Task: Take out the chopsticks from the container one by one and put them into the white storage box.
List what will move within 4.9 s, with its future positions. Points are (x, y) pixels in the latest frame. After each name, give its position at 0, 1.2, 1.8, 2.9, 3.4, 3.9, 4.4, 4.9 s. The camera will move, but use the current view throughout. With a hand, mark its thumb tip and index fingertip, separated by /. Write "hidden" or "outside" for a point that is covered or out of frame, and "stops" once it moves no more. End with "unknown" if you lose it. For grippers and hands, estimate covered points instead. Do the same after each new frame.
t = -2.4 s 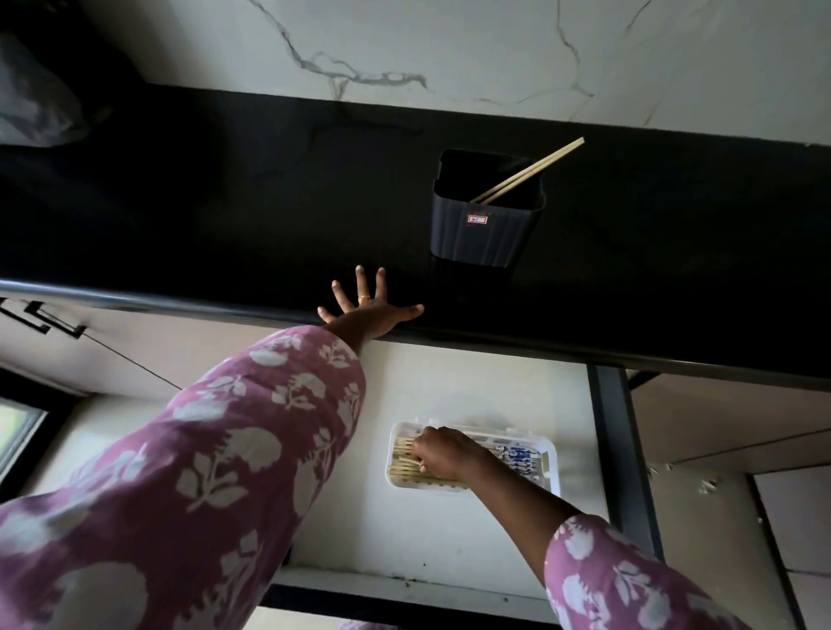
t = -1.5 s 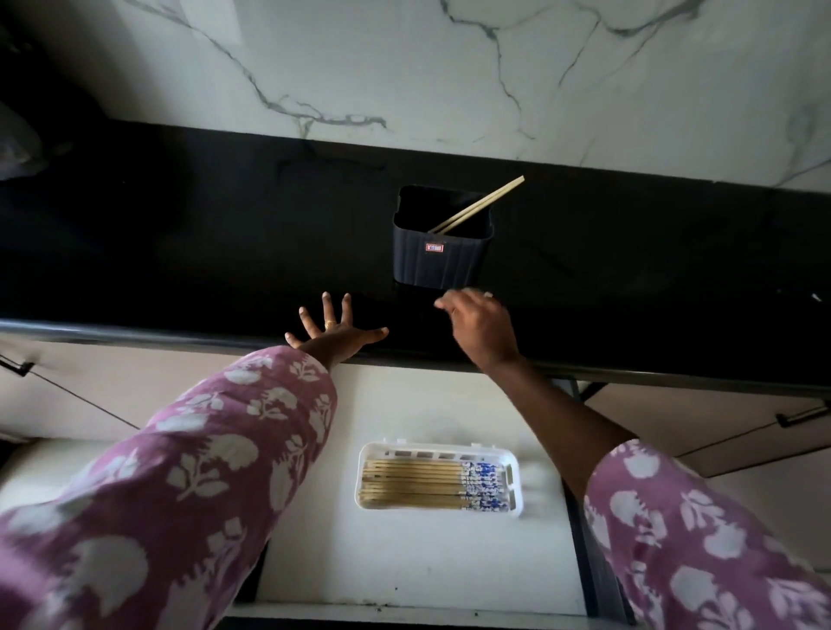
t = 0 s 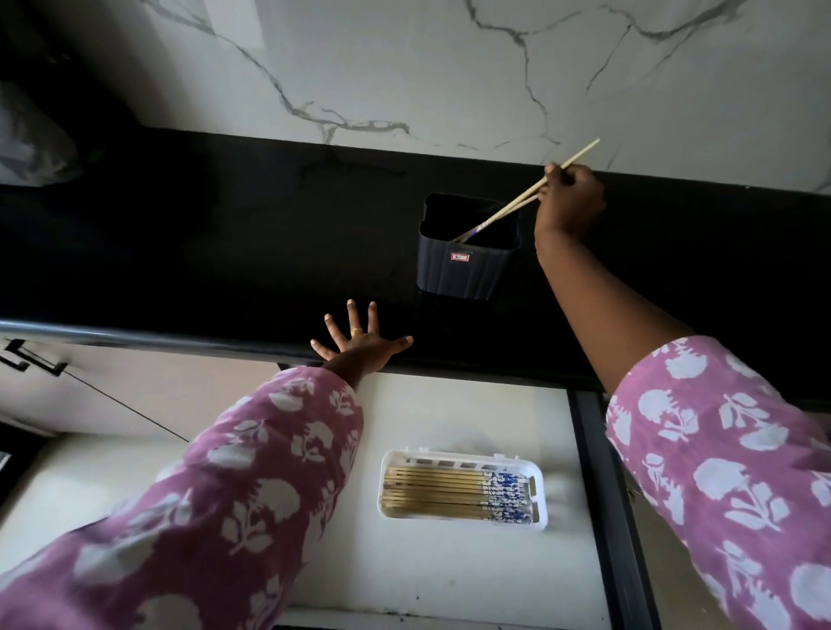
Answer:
wooden chopstick with blue-patterned end: (528, 191) (468, 501) hidden hidden hidden hidden hidden hidden
wooden chopstick with blue-patterned end: (506, 212) (506, 212) (506, 212) (502, 214) (507, 196) (499, 178) (464, 420) (462, 480)
right hand: (548, 166)/(548, 177) (424, 489)/(437, 492) (442, 472)/(437, 473) (515, 194)/(527, 212) (522, 175)/(519, 179) (530, 133)/(529, 134) (424, 396)/(420, 404) (417, 479)/(413, 474)

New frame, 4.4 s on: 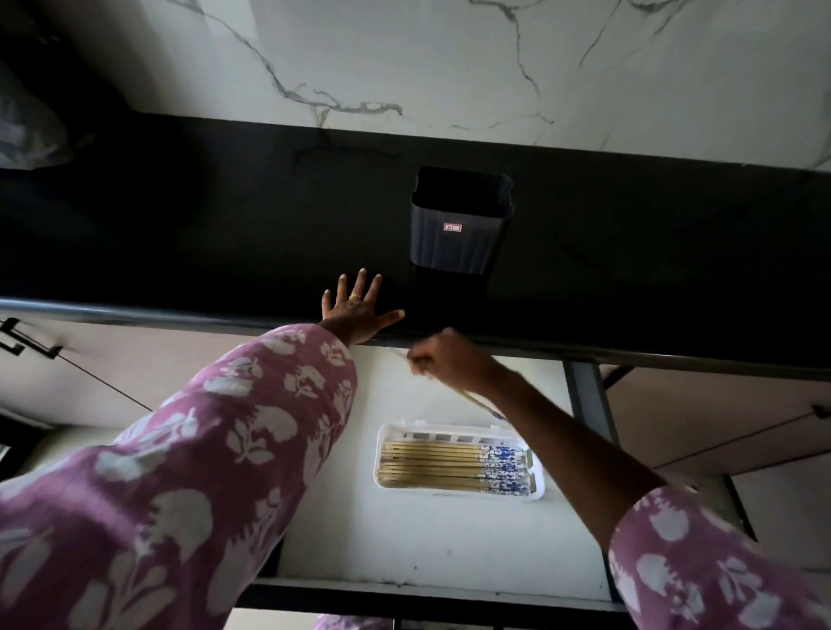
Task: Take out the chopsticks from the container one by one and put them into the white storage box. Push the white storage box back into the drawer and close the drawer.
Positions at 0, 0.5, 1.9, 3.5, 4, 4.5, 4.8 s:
wooden chopstick with blue-patterned end: (457, 388) (458, 454) hidden hidden hidden hidden hidden
white plastic storage box: (458, 462) (458, 462) (453, 451) (448, 390) (448, 390) (448, 390) hidden
kitchen drawer with black rim: (441, 481) (441, 481) (441, 481) hidden (458, 477) (452, 418) (453, 397)
left hand: (401, 313)/(377, 276) (400, 313)/(376, 274) (365, 459)/(378, 461) unknown
right hand: (417, 364)/(413, 373) (412, 453)/(409, 450) (541, 470)/(533, 465) unknown

